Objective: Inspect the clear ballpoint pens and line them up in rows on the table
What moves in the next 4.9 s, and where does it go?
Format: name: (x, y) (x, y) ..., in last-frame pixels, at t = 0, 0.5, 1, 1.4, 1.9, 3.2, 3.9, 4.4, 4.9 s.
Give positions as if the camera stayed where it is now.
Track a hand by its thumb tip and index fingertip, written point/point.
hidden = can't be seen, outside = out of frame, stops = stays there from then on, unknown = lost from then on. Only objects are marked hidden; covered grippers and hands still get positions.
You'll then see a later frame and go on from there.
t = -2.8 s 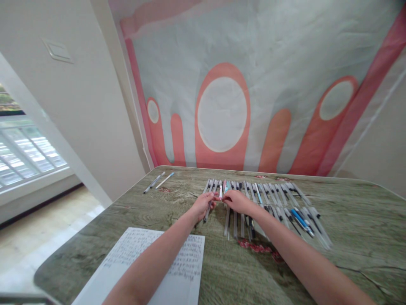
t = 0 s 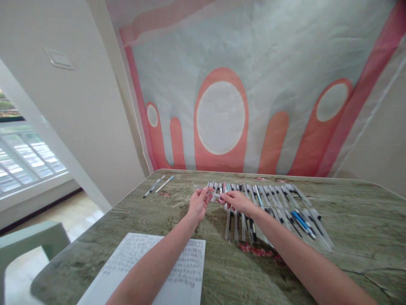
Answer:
clear ballpoint pen: (208, 192) (208, 193) (207, 193) (206, 191) (204, 192) (218, 226) (218, 221) stops
white pen with blue cap: (165, 184) (165, 184) (165, 184) (165, 184) (165, 184) (165, 184) (165, 184) (173, 182) (181, 179)
left hand: (206, 189)/(205, 192) (206, 190)/(204, 192) (205, 189)/(203, 192) (202, 188)/(201, 190) (202, 189)/(202, 191) (222, 215)/(221, 209) (218, 209)/(216, 208) unknown
right hand: (222, 196)/(222, 203) (221, 197)/(221, 205) (225, 201)/(221, 201) (224, 201)/(225, 205) (228, 198)/(231, 204) (228, 209)/(225, 209) (228, 203)/(227, 205) (225, 203)/(225, 205) (228, 195)/(228, 198)

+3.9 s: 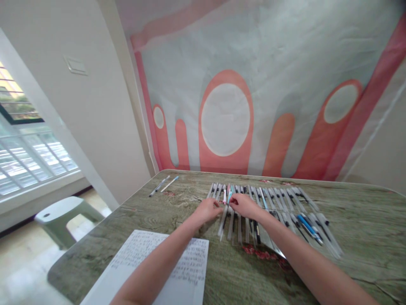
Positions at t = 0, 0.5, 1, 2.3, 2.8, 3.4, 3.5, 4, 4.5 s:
white pen with blue cap: (169, 184) (177, 182) (185, 179) (222, 202) (216, 199) (216, 201) (217, 200) (221, 199) (221, 200)
right hand: (231, 204)/(231, 206) (228, 204)/(228, 206) (232, 196)/(231, 199) (230, 191)/(229, 195) (226, 197)/(224, 197) (229, 197)/(227, 197) (228, 196)/(226, 198) (227, 194)/(227, 198) (228, 192)/(227, 192)

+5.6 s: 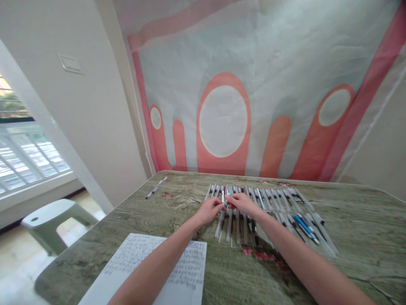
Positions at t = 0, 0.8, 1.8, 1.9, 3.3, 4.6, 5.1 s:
white pen with blue cap: (219, 205) (204, 213) (209, 217) (208, 216) (210, 221) stops
clear pen with black grip: (152, 191) (152, 191) (152, 191) (152, 191) (152, 191) (150, 192) (174, 187)
clear capped pen: (160, 184) (160, 184) (160, 184) (160, 184) (160, 184) (159, 183) (177, 185)
left hand: (225, 205)/(224, 208) (215, 205)/(212, 210) (220, 207)/(218, 213) (219, 208)/(217, 213) (216, 213)/(214, 212) (166, 189)/(164, 182) (174, 194)/(174, 194)
right hand: (227, 197)/(228, 204) (224, 207)/(222, 205) (222, 199)/(222, 205) (227, 194)/(227, 199) (228, 193)/(226, 196) stops

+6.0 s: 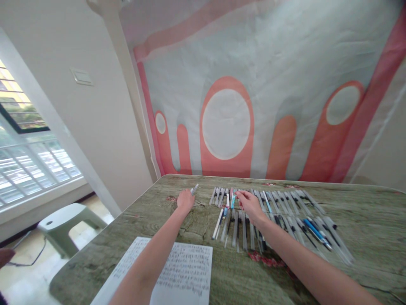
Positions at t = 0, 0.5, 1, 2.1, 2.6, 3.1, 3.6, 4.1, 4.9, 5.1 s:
clear pen with black grip: (192, 191) (192, 191) (192, 191) (217, 198) (209, 201) (201, 216) (202, 214) stops
clear capped pen: (195, 189) (194, 189) (196, 189) (179, 201) stops
left hand: (194, 196)/(190, 195) (193, 196)/(188, 195) (195, 195)/(192, 197) (223, 197)/(223, 203) (215, 199)/(214, 208) (214, 207)/(214, 212) (214, 205)/(216, 208) stops
right hand: (238, 193)/(235, 195) (238, 193)/(235, 195) (238, 193)/(235, 195) (225, 194)/(226, 199) (224, 191)/(224, 193) (218, 205)/(219, 208) (221, 202)/(220, 206) (220, 199)/(221, 204) stops

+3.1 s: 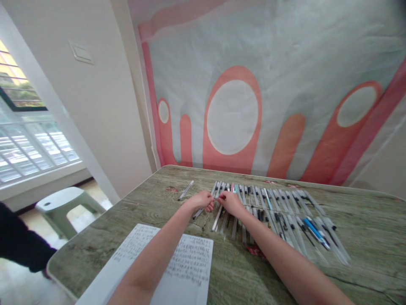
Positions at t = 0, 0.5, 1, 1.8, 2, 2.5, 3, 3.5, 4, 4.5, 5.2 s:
clear pen with black grip: (204, 208) (205, 206) (207, 205) (205, 204) (205, 204) (200, 204) (202, 207) (204, 203) (214, 191) (215, 191) (210, 180)
left hand: (215, 200)/(215, 205) (215, 198)/(217, 202) (220, 198)/(220, 202) (219, 198)/(219, 202) (219, 198)/(218, 202) (214, 197)/(214, 200) (216, 199)/(216, 201) (216, 193)/(217, 195) (212, 178)/(217, 176) (212, 179)/(216, 178) (205, 176)/(208, 172)
right hand: (219, 199)/(220, 201) (222, 195)/(221, 199) (222, 192)/(222, 198) (222, 192)/(221, 197) (221, 192)/(221, 196) (221, 200)/(222, 203) (220, 204)/(219, 205) (219, 196)/(220, 201) (214, 199)/(212, 206) (216, 201)/(216, 206) (222, 189)/(220, 198)

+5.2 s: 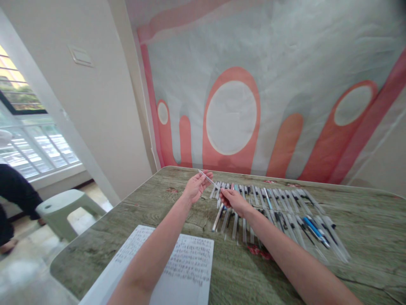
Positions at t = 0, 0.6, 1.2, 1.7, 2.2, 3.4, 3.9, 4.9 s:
clear pen with black grip: (210, 180) (209, 181) (209, 181) (209, 182) (207, 181) (207, 187) (207, 213) (209, 218)
left hand: (205, 176)/(207, 173) (206, 177)/(207, 177) (205, 178)/(205, 178) (206, 178)/(205, 179) (205, 177)/(204, 179) (206, 181)/(206, 182) (213, 204)/(210, 205) (218, 210)/(214, 210)
right hand: (222, 189)/(220, 199) (222, 190)/(219, 197) (223, 189)/(220, 196) (222, 190)/(221, 197) (221, 192)/(223, 194) (221, 194)/(222, 199) (219, 202)/(220, 203) (221, 202)/(220, 204)

